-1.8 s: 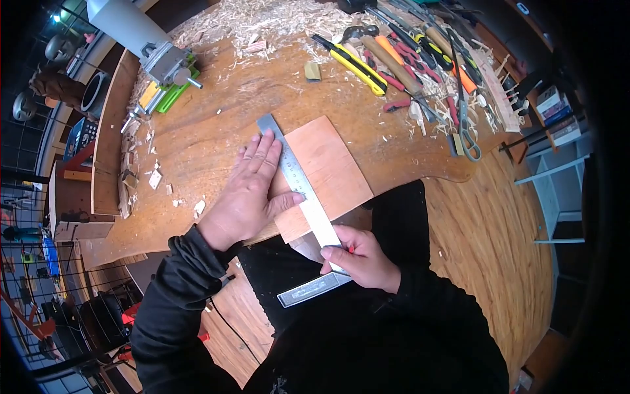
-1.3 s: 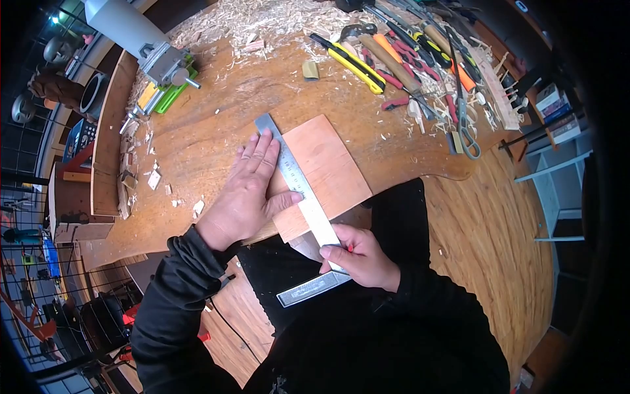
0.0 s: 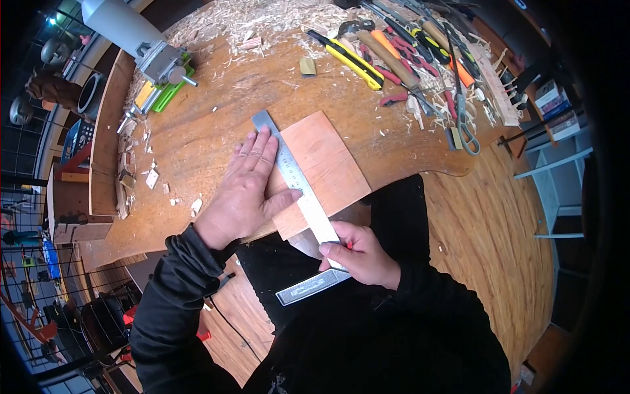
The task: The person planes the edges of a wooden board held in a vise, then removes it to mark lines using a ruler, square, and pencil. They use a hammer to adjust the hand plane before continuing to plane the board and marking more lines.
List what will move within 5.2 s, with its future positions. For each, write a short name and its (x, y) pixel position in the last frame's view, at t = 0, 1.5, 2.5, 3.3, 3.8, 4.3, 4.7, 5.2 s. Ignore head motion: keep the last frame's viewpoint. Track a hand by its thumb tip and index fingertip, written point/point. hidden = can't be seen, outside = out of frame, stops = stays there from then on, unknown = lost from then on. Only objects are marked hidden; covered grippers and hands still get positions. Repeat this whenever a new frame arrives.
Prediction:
red pencil: (349, 245) hidden (346, 172) (292, 125) stops
right hand: (321, 247)/(310, 236) (346, 246)/(341, 236) (334, 145)/(329, 155) (296, 123)/(292, 122) stops

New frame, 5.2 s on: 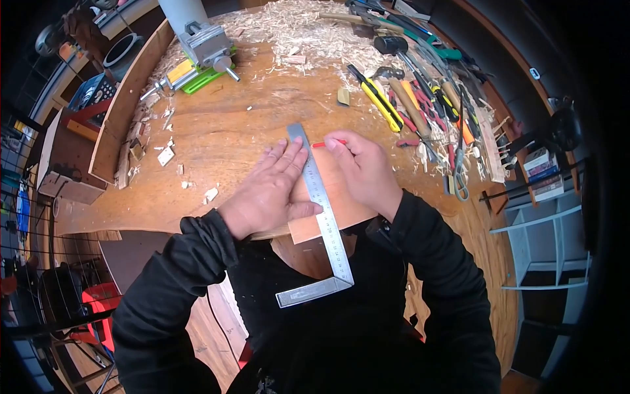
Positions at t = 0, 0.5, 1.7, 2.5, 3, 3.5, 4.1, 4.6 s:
red pencil: (329, 144) (329, 144) (364, 223) (354, 189) (343, 152) (334, 139) stops

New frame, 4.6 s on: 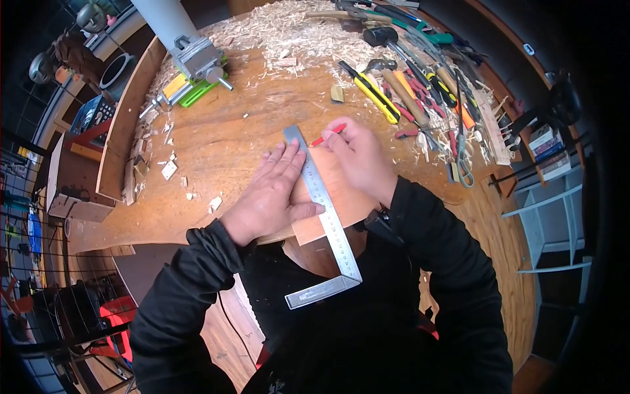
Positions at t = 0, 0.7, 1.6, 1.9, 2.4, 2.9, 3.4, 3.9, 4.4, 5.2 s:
steel try square: (330, 219) (329, 219) (381, 191) (422, 131) (419, 131) (398, 183) (397, 191) (403, 192) (332, 180) (203, 244)
thin square wooden board: (333, 188) (333, 188) (322, 191) (322, 193) (312, 189) (300, 180) (301, 174) (301, 168) (290, 168) (290, 168)
left hand: (317, 212)/(298, 150) (317, 211)/(299, 150) (316, 218)/(289, 147) (304, 248)/(288, 155) (280, 235)/(284, 145) (274, 226)/(285, 141) (271, 202)/(309, 138) (289, 217)/(294, 133) (313, 197)/(290, 159) (255, 231)/(246, 210)
right hand: (326, 134)/(326, 136) (330, 131)/(328, 135) (389, 203)/(383, 203) (432, 142)/(427, 144) (430, 142)/(424, 145) (412, 203)/(406, 204) (413, 219)/(408, 219) (429, 214)/(423, 216) (352, 226)/(342, 224) (328, 202)/(324, 185)

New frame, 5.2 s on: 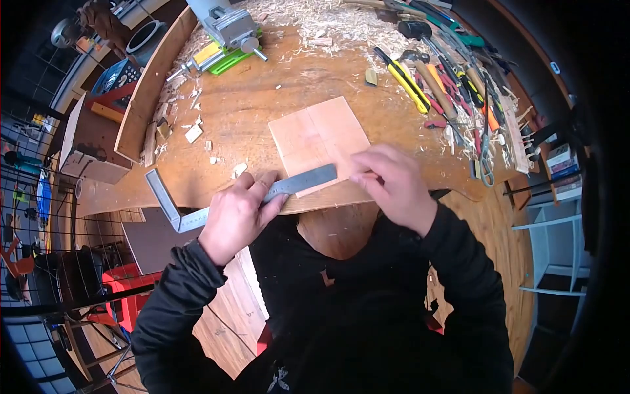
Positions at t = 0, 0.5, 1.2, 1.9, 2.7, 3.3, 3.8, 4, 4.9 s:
steel try square: (224, 208) (239, 209) (268, 199) stops
right hand: (358, 177)/(356, 160) (346, 177)/(335, 165) (347, 177)/(336, 166) (345, 177)/(332, 160) stops

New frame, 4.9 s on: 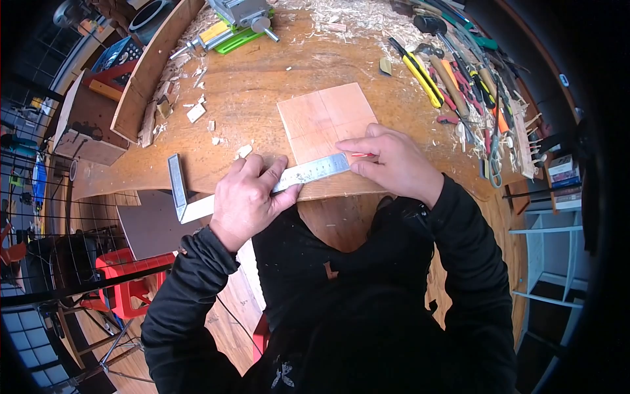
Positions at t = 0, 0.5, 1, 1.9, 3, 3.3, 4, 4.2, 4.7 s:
steel try square: (276, 182) (277, 181) (276, 181) (276, 182) (275, 182) (275, 182) (275, 183) (274, 183) (260, 189)
left hand: (292, 189)/(281, 161) (293, 188)/(282, 160) (292, 186)/(284, 160) (293, 189)/(282, 161) (292, 188)/(281, 161) (293, 189)/(281, 160) (292, 188)/(281, 161) (291, 187)/(280, 161) (279, 196)/(265, 169)

